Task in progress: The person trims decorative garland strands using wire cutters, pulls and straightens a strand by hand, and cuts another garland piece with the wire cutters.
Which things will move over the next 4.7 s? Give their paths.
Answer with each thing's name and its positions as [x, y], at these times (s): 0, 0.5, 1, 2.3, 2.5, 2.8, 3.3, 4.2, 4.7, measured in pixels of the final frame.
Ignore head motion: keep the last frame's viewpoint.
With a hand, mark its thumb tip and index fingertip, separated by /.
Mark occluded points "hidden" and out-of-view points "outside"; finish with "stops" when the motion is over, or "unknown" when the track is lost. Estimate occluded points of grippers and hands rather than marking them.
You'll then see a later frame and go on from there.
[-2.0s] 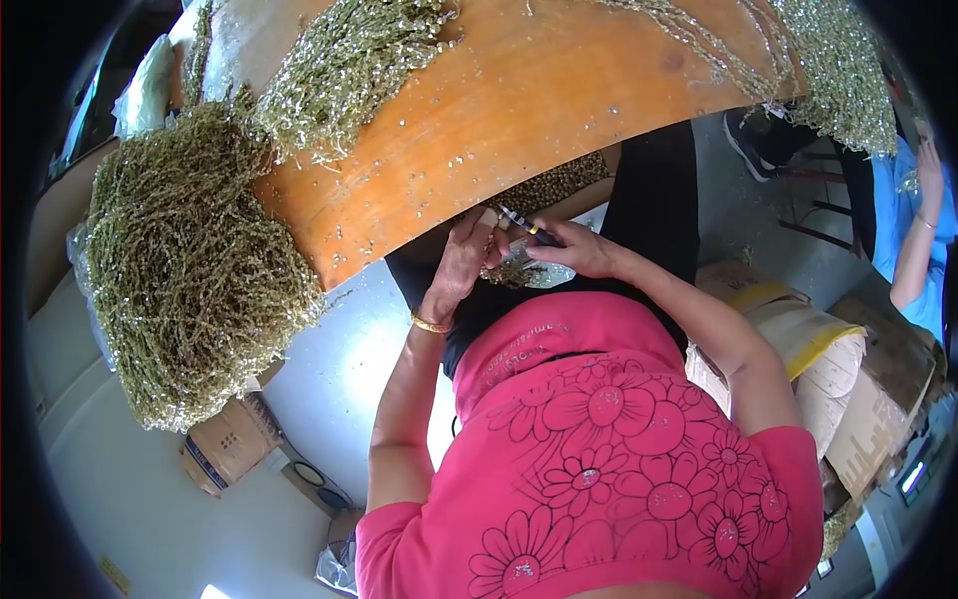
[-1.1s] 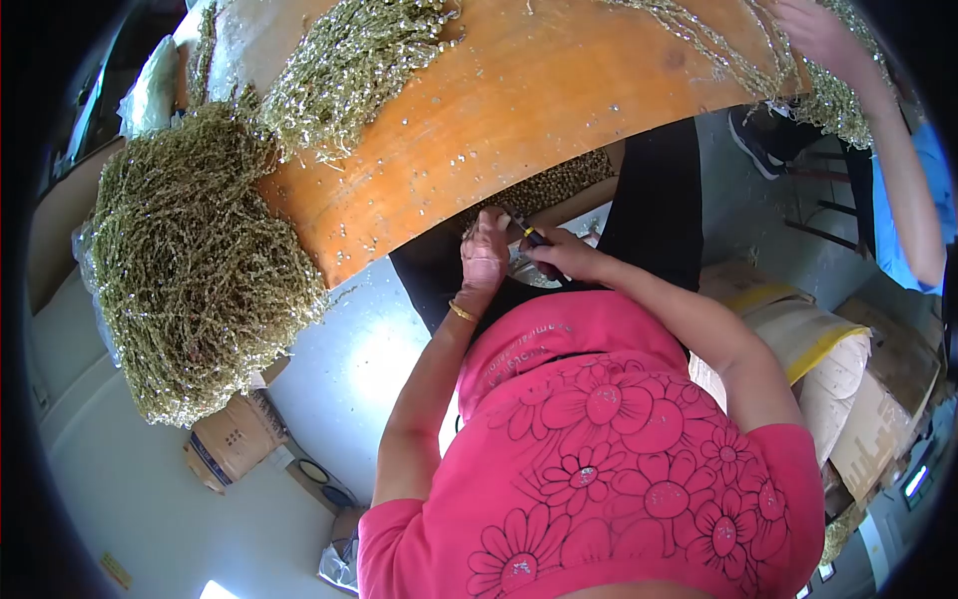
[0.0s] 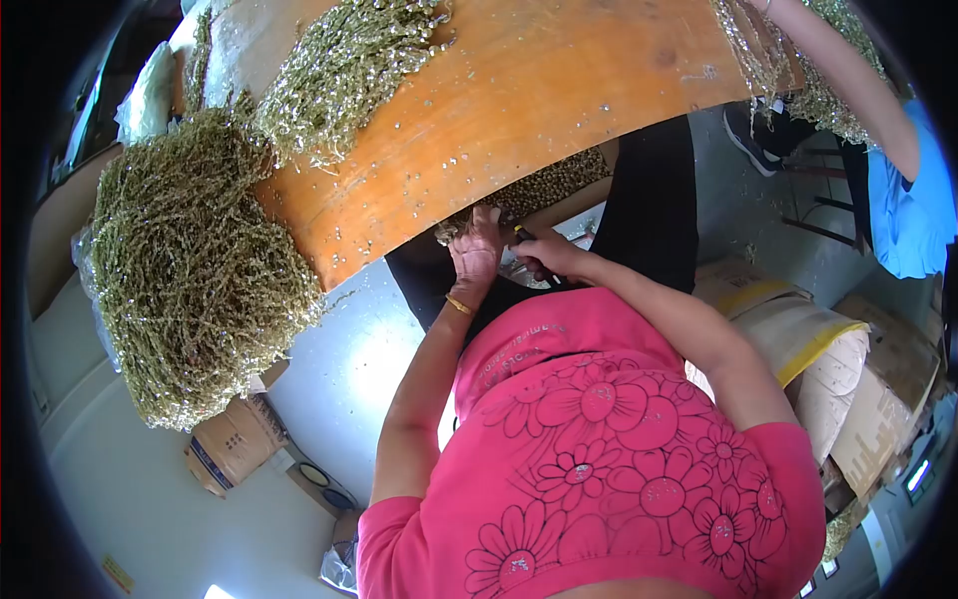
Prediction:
black and yellow wire cutters: [519, 232] [527, 229] [521, 223] [541, 199] [558, 212] [576, 226] [587, 196] [568, 178] [562, 185]
small bunch of gold garland strands: [454, 232] [499, 264] [490, 217] [508, 228] [539, 263] [545, 273] [544, 254] [542, 236] [533, 239]
left hand: [494, 216]/[487, 213] [489, 217]/[491, 239] [487, 214]/[493, 227] [498, 228]/[506, 200] [525, 241]/[538, 206] [541, 265]/[541, 245] [532, 238]/[535, 228] [526, 220]/[529, 207] [515, 223]/[518, 205]
right hand: [511, 250]/[517, 256] [519, 245]/[510, 233] [511, 242]/[515, 239] [519, 230]/[523, 205] [537, 249]/[537, 223] [554, 266]/[552, 235] [559, 237]/[563, 198] [552, 222]/[543, 194] [546, 229]/[538, 194]

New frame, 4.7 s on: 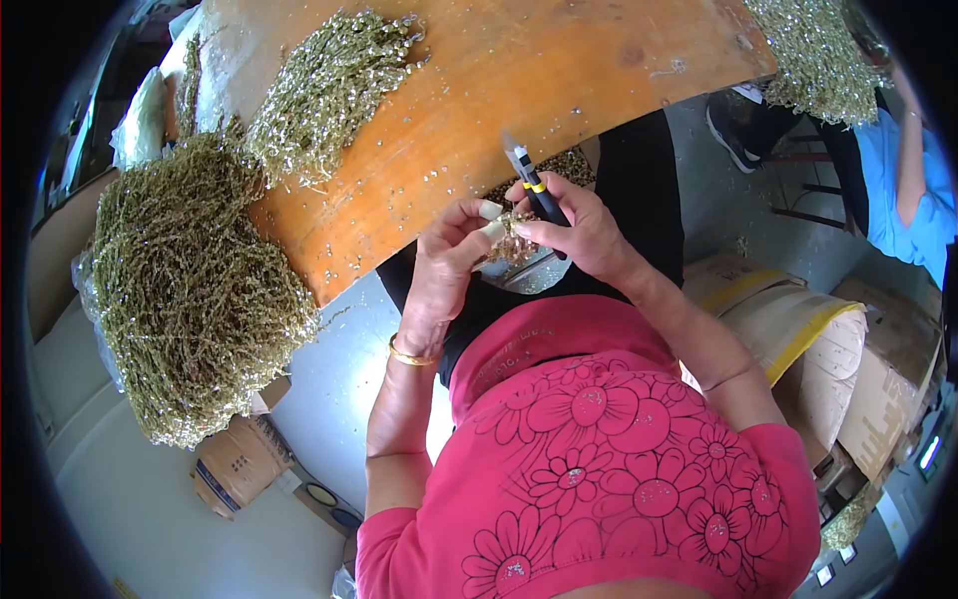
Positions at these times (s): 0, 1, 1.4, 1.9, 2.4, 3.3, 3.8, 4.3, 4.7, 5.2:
black and yellow wire cutters: [536, 189] [544, 171] [543, 182] [539, 175] [538, 202] [557, 173] [550, 183] [556, 220] [539, 231] [549, 217]
small bunch of gold garland strands: [512, 243] [514, 230] [511, 220] [521, 236] [518, 217] [521, 211] [525, 249] [478, 220] [487, 218] [506, 264]
left hand: [494, 229]/[496, 212] [498, 227]/[504, 207] [508, 220]/[501, 208] [500, 221]/[502, 216] [497, 218]/[500, 228] [513, 220]/[520, 215] [507, 222]/[511, 207] [488, 217]/[473, 207] [486, 219]/[472, 207] [478, 213]/[488, 211]
right hand: [523, 232]/[514, 199] [532, 205]/[522, 189] [522, 215]/[522, 185] [524, 212]/[519, 191] [514, 224]/[522, 185] [538, 206]/[535, 184] [529, 217]/[525, 208] [550, 245]/[558, 204] [534, 257]/[541, 220] [549, 238]/[544, 200]

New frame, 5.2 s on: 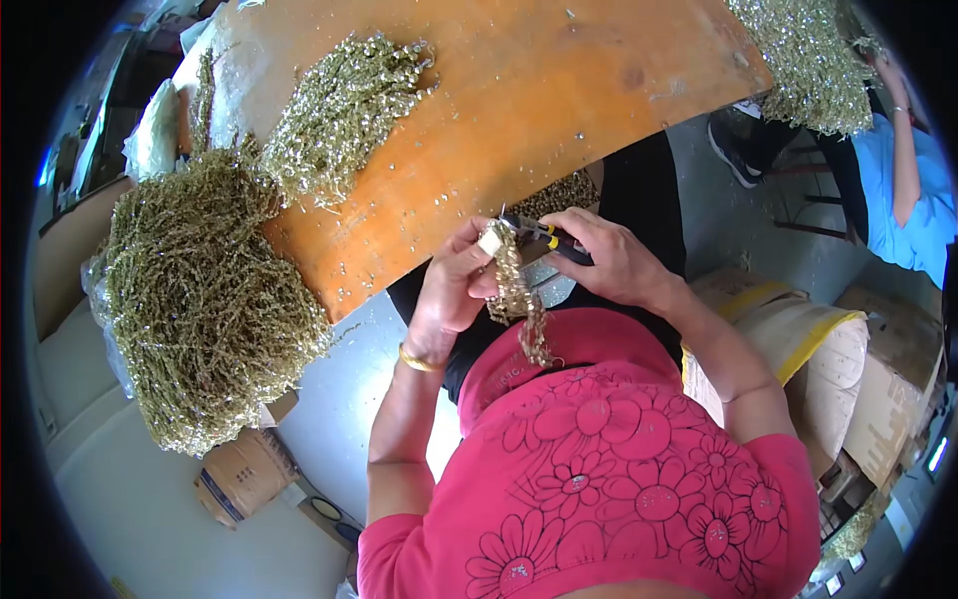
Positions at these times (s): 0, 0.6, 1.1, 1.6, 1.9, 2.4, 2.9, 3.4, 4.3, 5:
small bunch of gold garland strands: [513, 285] [488, 303] [481, 237] [495, 236] [481, 233] [484, 236] [497, 240] [500, 243] [505, 247] [483, 237]
left hand: [487, 236]/[497, 234] [477, 250]/[511, 249] [487, 236]/[480, 209] [480, 232]/[480, 215] [473, 235]/[462, 221] [478, 233]/[461, 219] [482, 240]/[476, 220] [488, 243]/[484, 223] [477, 217]/[481, 202] [461, 232]/[462, 204]
right hand: [554, 259]/[549, 223] [548, 268]/[535, 234] [544, 243]/[542, 212] [539, 255]/[533, 218] [545, 257]/[538, 215] [540, 254]/[536, 214] [550, 253]/[543, 215] [557, 253]/[549, 219] [553, 251]/[548, 219] [533, 253]/[532, 217]

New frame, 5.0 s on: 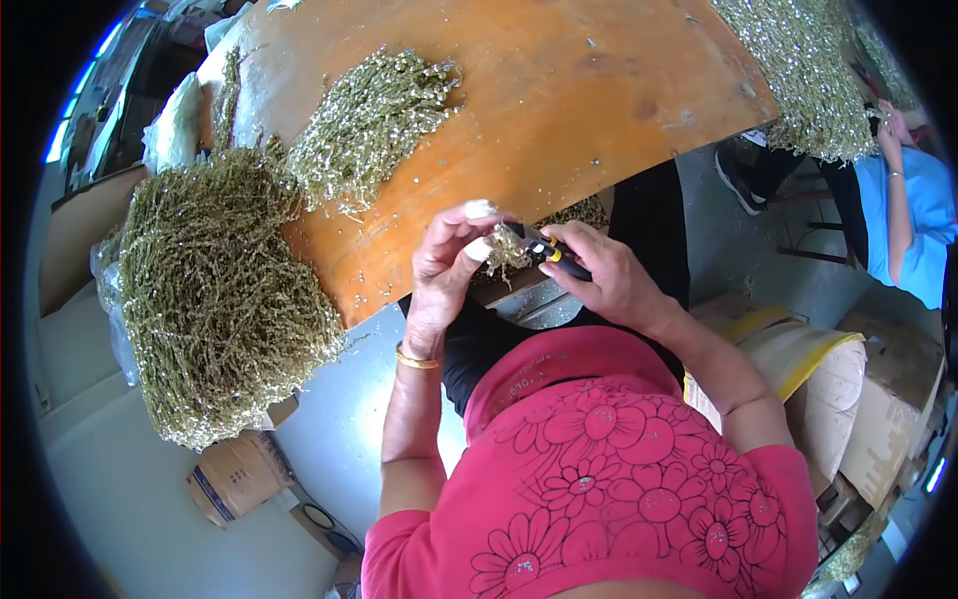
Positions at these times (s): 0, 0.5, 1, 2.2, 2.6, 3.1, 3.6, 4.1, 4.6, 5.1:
black and yellow wire cutters: [555, 253] [561, 245] [566, 233] [560, 249] [565, 239] [571, 226] [568, 272] [573, 223] [553, 196] [546, 191]
small bunch of gold garland strands: [506, 252] [509, 249] [510, 251] [509, 240] [514, 232] [503, 259] [504, 264] [506, 240] [520, 237] [515, 238]
left hand: [486, 246]/[488, 220] [500, 246]/[498, 219] [496, 238]/[491, 209] [496, 236]/[504, 233] [502, 232]/[495, 212] [488, 228]/[493, 212] [489, 246]/[496, 232] [498, 235]/[487, 216] [510, 236]/[498, 212] [501, 233]/[494, 212]
right hand: [550, 270]/[551, 236] [559, 261]/[555, 223] [569, 255]/[562, 203] [557, 276]/[544, 269] [562, 267]/[560, 226] [575, 245]/[568, 193] [580, 284]/[549, 304] [571, 249]/[565, 222] [529, 227]/[529, 194] [527, 228]/[525, 195]

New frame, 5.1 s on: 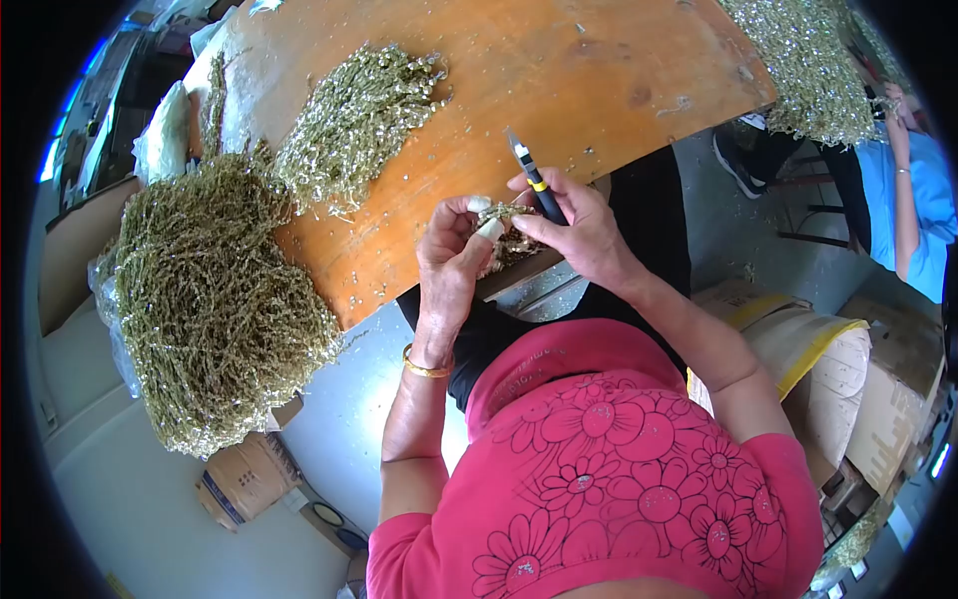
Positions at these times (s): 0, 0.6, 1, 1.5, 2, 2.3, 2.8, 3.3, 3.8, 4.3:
black and yellow wire cutters: [537, 184] [548, 184] [539, 195] [547, 180] [565, 194] [560, 236] [551, 232] [571, 263] [569, 265] [568, 239]
small bunch of gold garland strands: [507, 234] [511, 232] [510, 240] [510, 243] [511, 240] [507, 233] [495, 231] [512, 257] stops
left hand: [493, 230]/[485, 208] [501, 238]/[502, 225] [492, 234]/[491, 197] [497, 232]/[505, 234] [488, 235]/[506, 241] [483, 232]/[504, 237] [487, 235]/[495, 232] [500, 233]/[504, 254] [493, 255]/[499, 232] [495, 243]/[502, 245]
right hand: [519, 223]/[516, 189] [533, 222]/[527, 188] [531, 229]/[522, 197] [530, 221]/[521, 189] [550, 209]/[557, 174] [571, 255]/[561, 218] [568, 249]/[556, 210] [579, 294]/[561, 283] [576, 293]/[559, 294] [574, 246]/[570, 218]

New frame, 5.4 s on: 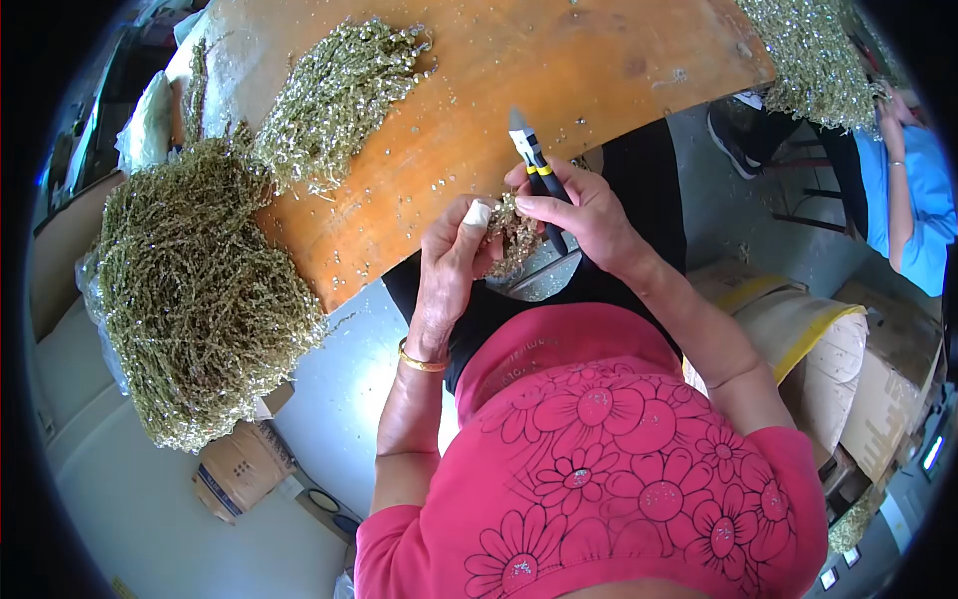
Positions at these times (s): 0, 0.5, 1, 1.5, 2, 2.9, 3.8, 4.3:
black and yellow wire cutters: [539, 171] [549, 175] [559, 217] [556, 213] [567, 219] [574, 201] [574, 206] [571, 210]
small bunch of gold garland strands: [512, 235] [509, 223] [515, 218] [507, 213] [498, 208] [509, 203] stops
left hand: [484, 212]/[499, 221] [499, 222]/[505, 209] [482, 209]/[498, 207] [489, 210]/[499, 204] [486, 199]/[482, 191] [498, 181]/[510, 179] [494, 196]/[503, 187] [501, 193]/[506, 187]
right hand: [523, 203]/[512, 184] [525, 207]/[524, 170] [567, 236]/[565, 206] [567, 228]/[565, 193] [571, 249]/[559, 241] [586, 221]/[580, 183] [576, 229]/[576, 191] [572, 228]/[573, 196]

